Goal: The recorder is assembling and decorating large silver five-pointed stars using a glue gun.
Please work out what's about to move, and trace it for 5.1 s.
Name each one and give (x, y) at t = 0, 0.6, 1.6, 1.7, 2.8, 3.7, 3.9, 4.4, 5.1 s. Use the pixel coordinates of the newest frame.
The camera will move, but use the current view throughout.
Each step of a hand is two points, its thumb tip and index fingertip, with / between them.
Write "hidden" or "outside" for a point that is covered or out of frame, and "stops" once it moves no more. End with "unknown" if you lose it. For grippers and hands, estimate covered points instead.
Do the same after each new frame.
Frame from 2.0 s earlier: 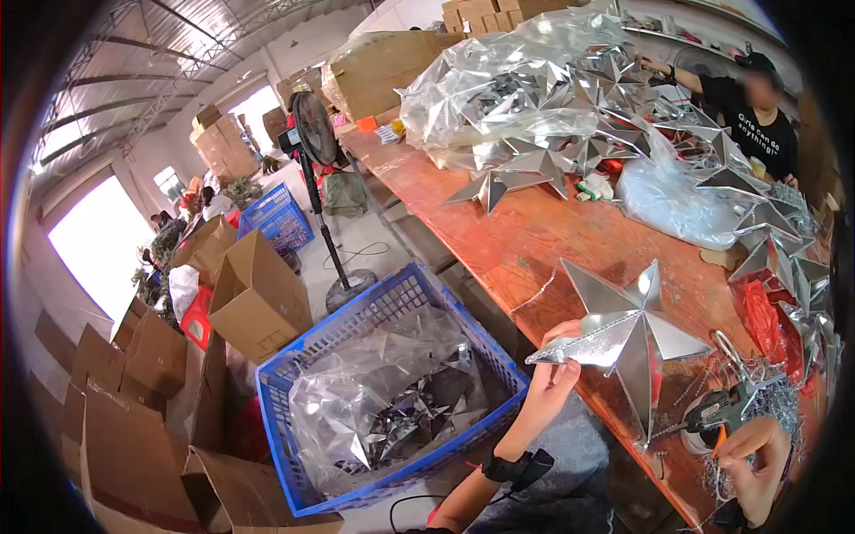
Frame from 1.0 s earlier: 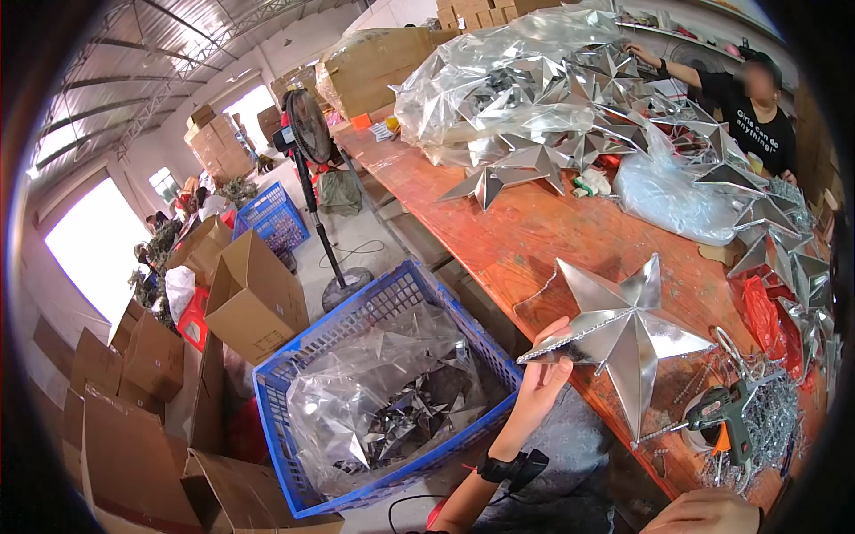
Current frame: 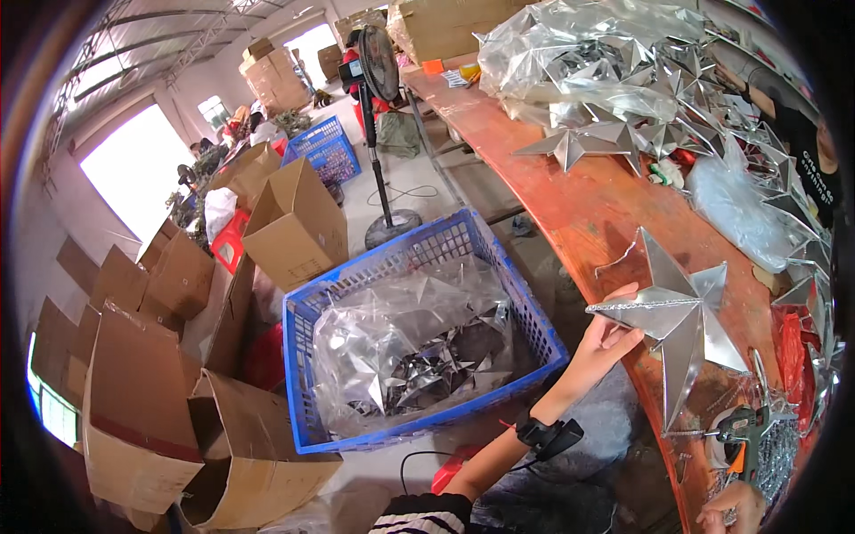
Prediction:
large silver five-pointed star: (692, 307) (679, 307) (679, 307) (679, 307) (676, 312) (679, 319) (677, 321) (686, 326) (684, 326)
green glue gun with orange trigger: (743, 425) (743, 425) (738, 463) (737, 465) (733, 449) (749, 400) (766, 369) (761, 324) (758, 331)
left hand: (637, 336)/(631, 290) (611, 411)/(626, 406) (598, 469)/(615, 433) (602, 466)/(618, 430) (609, 472)/(616, 469) (602, 466)/(608, 466) (601, 464)/(606, 463) stops
right hand: (708, 513)/(712, 510) (777, 465)/(772, 478) (716, 496)/(729, 477) (712, 500)/(725, 481) (703, 497)/(726, 461) (726, 446)/(746, 418) (742, 417)/(757, 391) (749, 369)/(751, 365) (747, 371)/(750, 364)

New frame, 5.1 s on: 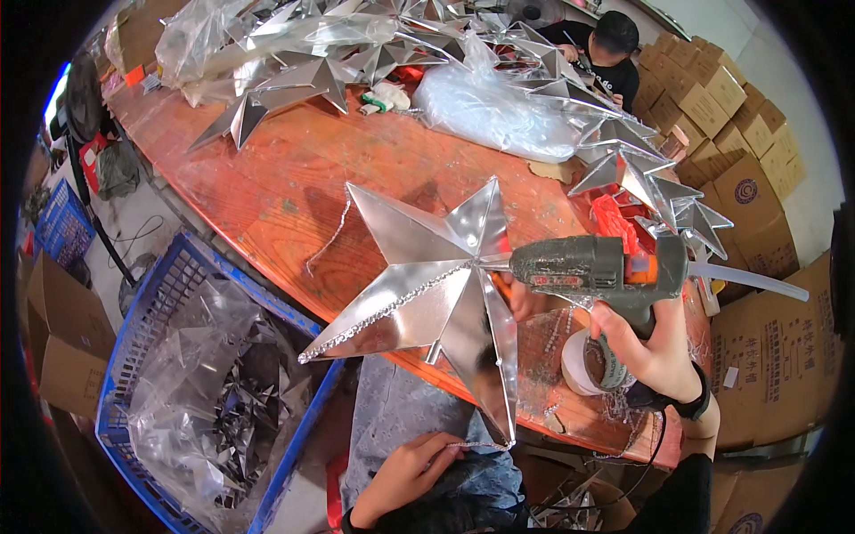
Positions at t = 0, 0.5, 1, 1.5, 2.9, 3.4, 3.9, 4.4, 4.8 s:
green glue gun with orange trigger: (598, 270) (615, 302) (603, 349) stops
right hand: (595, 315)/(595, 303) (616, 346)/(616, 325) (615, 371)/(628, 349) (617, 380)/(632, 356) (607, 502)/(604, 483) (600, 519)/(596, 507) (568, 518)/(568, 492) (562, 502)/(562, 479) (568, 504)/(553, 494)

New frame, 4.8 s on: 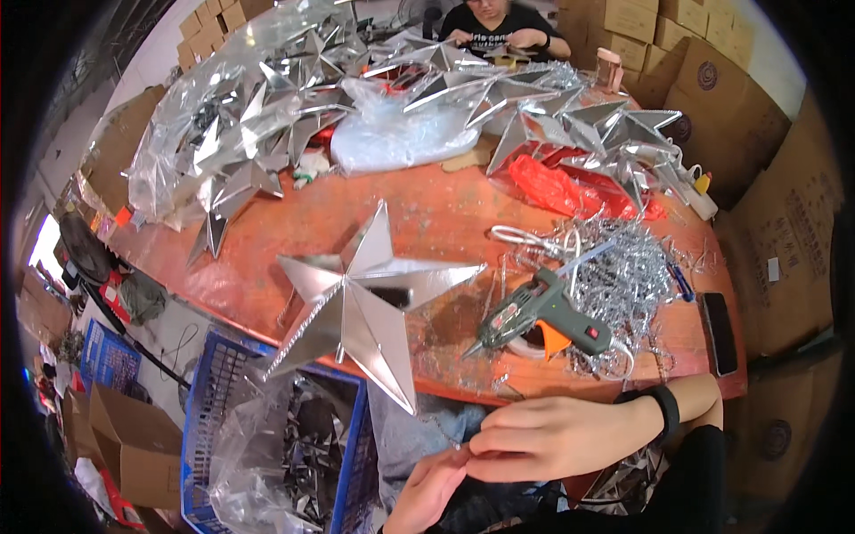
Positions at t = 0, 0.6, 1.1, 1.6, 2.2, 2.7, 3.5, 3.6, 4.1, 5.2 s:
large silver five-pointed star: (347, 287) (347, 287) (353, 286) (345, 290) (345, 287) (338, 288) (330, 286) (330, 286) (336, 283) (351, 283)
left hand: (444, 462)/(464, 450) (443, 466)/(474, 475) (368, 368)/(426, 347) (384, 367)/(440, 355) (392, 366)/(448, 355) (402, 394)/(436, 393) (380, 344)/(378, 316) (379, 342)/(377, 315) (374, 336)/(374, 310) (385, 401)/(363, 372)
right hand: (519, 472)/(486, 461) (530, 514)/(508, 505) outside (379, 367)/(367, 354) (363, 272)/(359, 262) (362, 276)/(366, 271) (365, 274)/(361, 262) (366, 274)/(361, 262) (365, 266)/(365, 257) (544, 293)/(553, 297)

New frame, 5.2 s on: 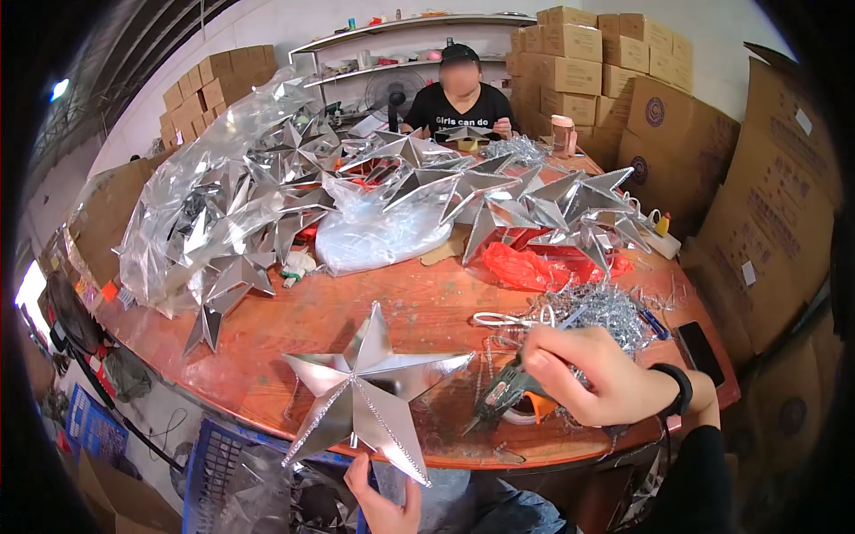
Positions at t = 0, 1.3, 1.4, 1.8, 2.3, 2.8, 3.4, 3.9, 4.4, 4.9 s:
large silver five-pointed star: (355, 382) (319, 365) (315, 366) (353, 381) stops
left hand: (394, 480)/(371, 457) (289, 438)/(288, 429) (290, 440)/(288, 430) (318, 436)/(294, 415) (327, 487)/(318, 464) (417, 495)/(415, 477) (414, 492)/(410, 492) (426, 506)/(415, 502) (449, 512)/(443, 507) (400, 503)/(395, 488)
right hand: (524, 373)/(532, 374) (565, 505)/(552, 492) (567, 503)/(548, 495) (564, 465)/(518, 484) (538, 507)/(504, 508) (530, 469)/(521, 464) (576, 333)/(573, 327) (584, 326)/(588, 330) (576, 356)/(574, 355) (572, 364)/(581, 364)

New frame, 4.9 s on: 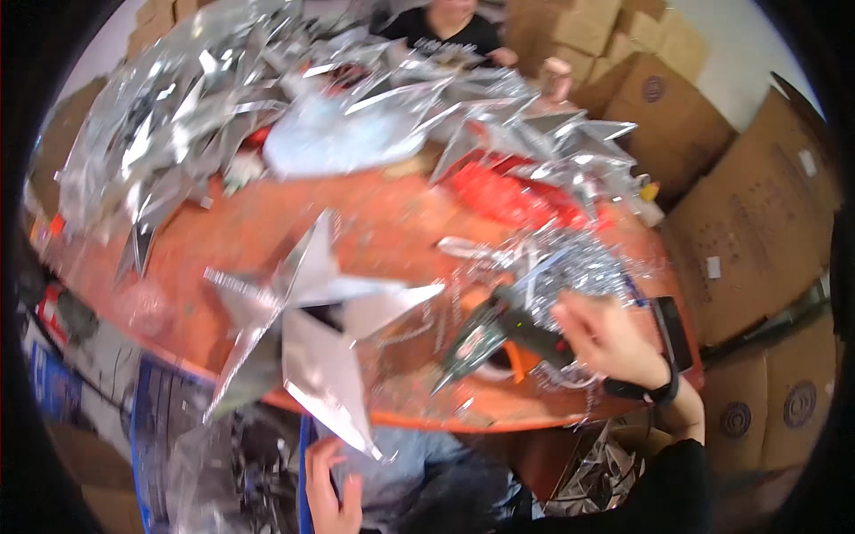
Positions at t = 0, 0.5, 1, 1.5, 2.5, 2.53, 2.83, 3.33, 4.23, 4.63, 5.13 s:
green glue gun with orange trigger: (497, 328) (504, 326) (515, 328) (522, 306) (494, 327) (493, 323) (502, 294) (488, 401) (513, 400) (504, 420) (498, 421)
left hand: (347, 466)/(341, 447) (391, 459)/(405, 455) (386, 456)/(408, 459) (397, 468)/(405, 463) (353, 468)/(365, 470) (352, 469)/(363, 470) (329, 476)/(335, 473) (387, 473)/(388, 450) (418, 460)/(423, 452) (422, 465)/(421, 455) (424, 464)/(420, 457)
right hand: (557, 319)/(567, 320) (532, 334)/(530, 308) (527, 362)/(531, 308) (537, 364)/(534, 293) (513, 374)/(512, 328) (512, 372)/(510, 326) (509, 346)/(509, 265) (511, 433)/(493, 390) (528, 432)/(517, 385) (528, 446)/(511, 412) (523, 451)/(507, 407)

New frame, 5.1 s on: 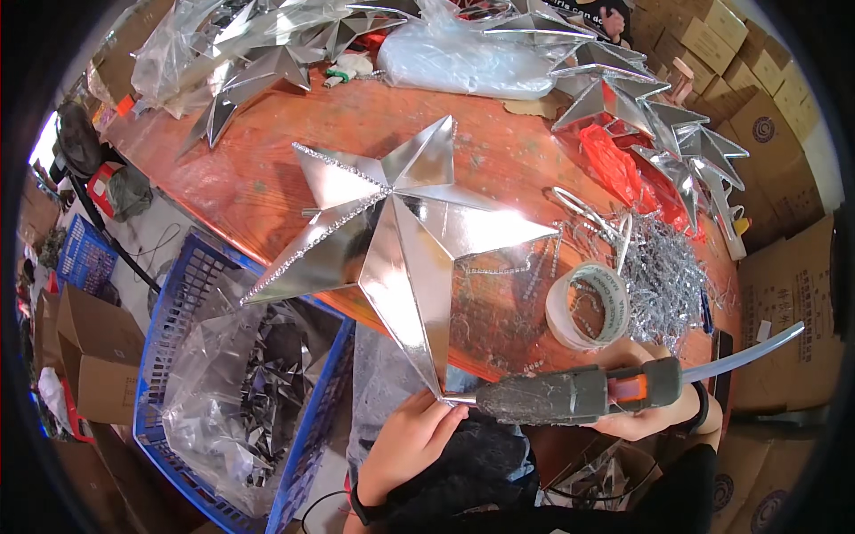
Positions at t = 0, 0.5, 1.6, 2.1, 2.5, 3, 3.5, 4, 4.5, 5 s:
large silver five-pointed star: (393, 210) (400, 210) (409, 218) (407, 215) (404, 215) (396, 216) (389, 208) stops
green glue gun with orange trigger: (581, 394) (588, 310) (566, 216) (551, 196) (552, 218) (588, 294) (589, 293) (601, 289) stops
left hand: (462, 416)/(460, 407) (454, 412)/(463, 401) (445, 396)/(452, 385) (442, 387)/(450, 384) (436, 382)/(448, 383) (439, 393)/(446, 389) (439, 423)/(437, 422) (427, 445)/(431, 452) (427, 462)/(435, 463) (448, 480)/(458, 473)
right hand: (582, 436)/(584, 381) (577, 373)/(593, 301) (563, 275)/(567, 226) (542, 244)/(549, 215) (549, 268)/(556, 234) (596, 345)/(604, 297) (613, 311)/(626, 296) (644, 326)/(650, 309) (498, 493)/(473, 484) (484, 507)/(465, 502)

